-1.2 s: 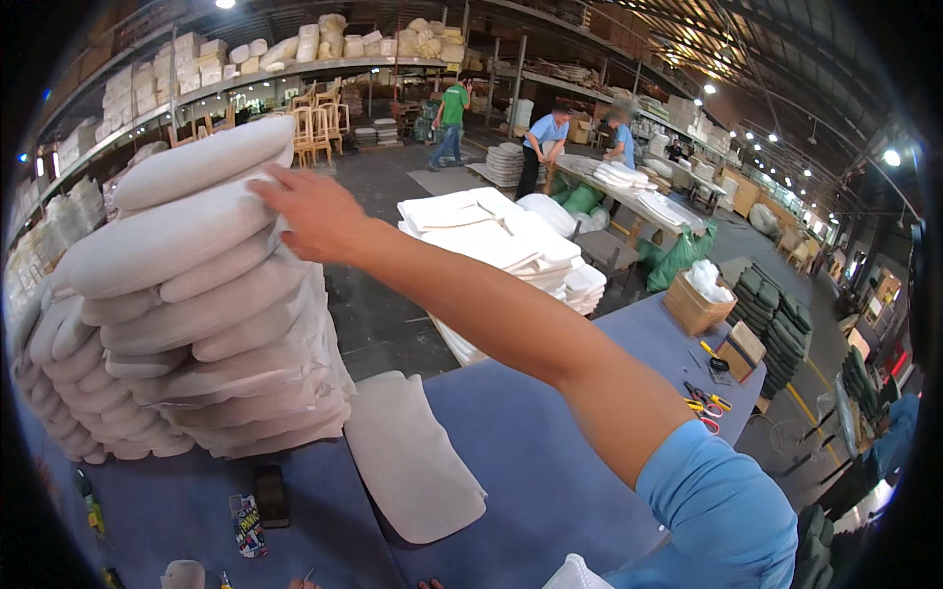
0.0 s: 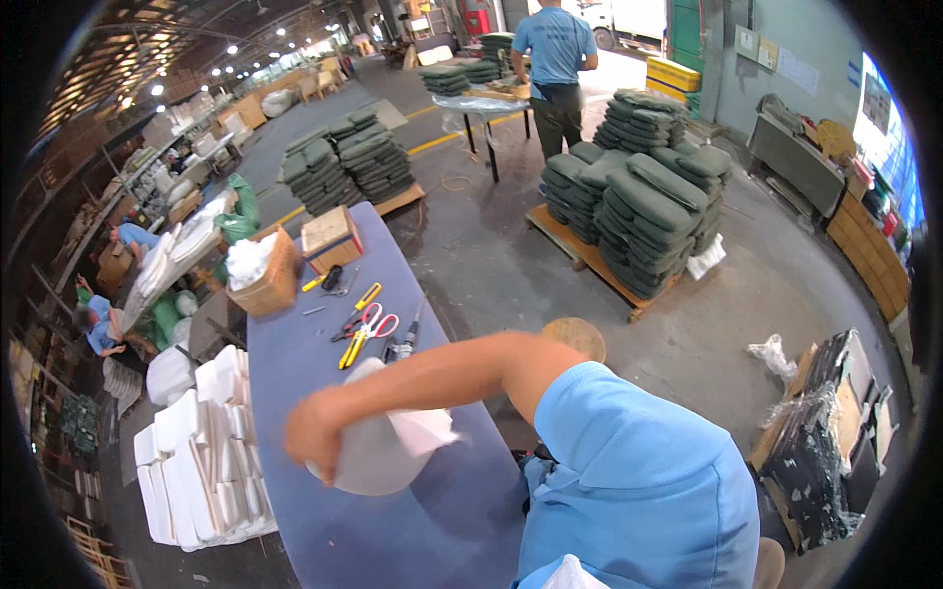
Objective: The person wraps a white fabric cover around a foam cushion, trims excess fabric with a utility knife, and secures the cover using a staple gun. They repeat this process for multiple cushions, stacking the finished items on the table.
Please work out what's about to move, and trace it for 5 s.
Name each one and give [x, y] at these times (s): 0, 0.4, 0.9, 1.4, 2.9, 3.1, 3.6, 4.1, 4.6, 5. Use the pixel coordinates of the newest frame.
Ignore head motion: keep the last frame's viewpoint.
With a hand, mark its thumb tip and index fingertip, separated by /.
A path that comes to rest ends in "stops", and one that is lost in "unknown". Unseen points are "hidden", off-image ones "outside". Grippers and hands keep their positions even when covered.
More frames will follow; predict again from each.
light gray fabric-covered cushion: [377, 439] [381, 444] [368, 441] [328, 392] [369, 523] [376, 536] [388, 506] [346, 472] [370, 457] [371, 445]
silver pneumatic staple gun: [401, 349] [401, 349] [401, 349] hidden [399, 398] [377, 388] [367, 380] stops
left hand: [254, 383]/[244, 379] [236, 437]/[223, 435] [252, 494]/[235, 496] outside [267, 533]/[283, 579] [276, 560]/outside [392, 524]/[375, 528] [348, 501]/[336, 495] [343, 459]/[340, 490] [334, 448]/[322, 481]
right hand: [330, 484]/[307, 468] [302, 484]/[293, 468] [288, 480]/[283, 464] [281, 421]/[284, 418] [421, 426]/[419, 428] [402, 415]/[395, 415] [338, 516]/[305, 527] [328, 450]/[323, 476] [332, 468]/[314, 470] [303, 473]/[294, 477]

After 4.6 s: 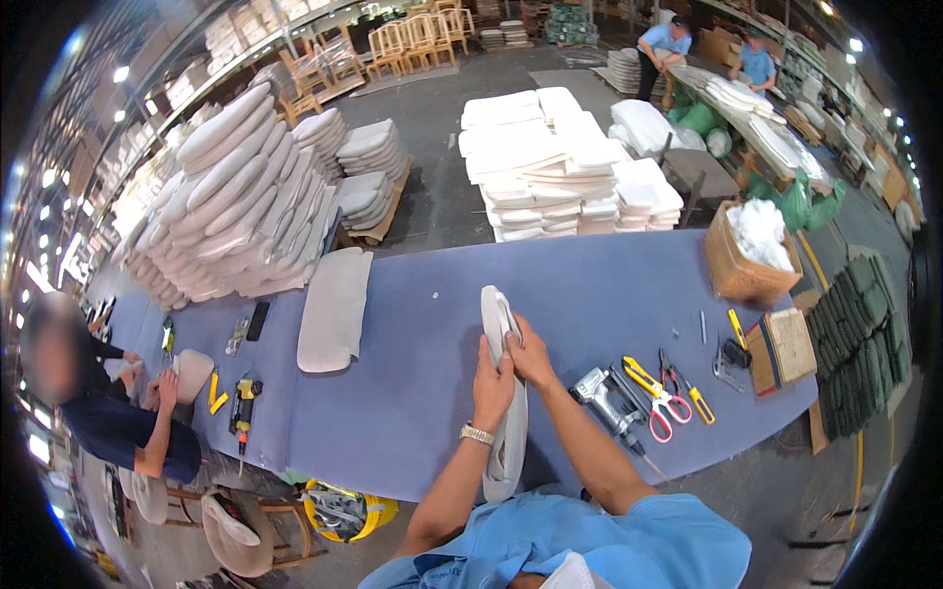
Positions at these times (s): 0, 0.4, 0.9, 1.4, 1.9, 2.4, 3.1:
light gray fabric-covered cushion: [505, 390] [520, 394] [522, 389] [513, 346] [503, 333] [502, 323] [511, 339]
left hand: [512, 359]/[485, 342] [531, 349]/[498, 325] [497, 305]/[508, 307] [495, 315]/[507, 311] [474, 311]/[497, 316] [478, 313]/[499, 329] [513, 301]/[519, 289]
right hand: [510, 340]/[515, 317] [514, 303]/[513, 290] [512, 290]/[513, 289] [522, 301]/[520, 307] [507, 303]/[509, 309] [513, 303]/[515, 313] [533, 306]/[535, 317]

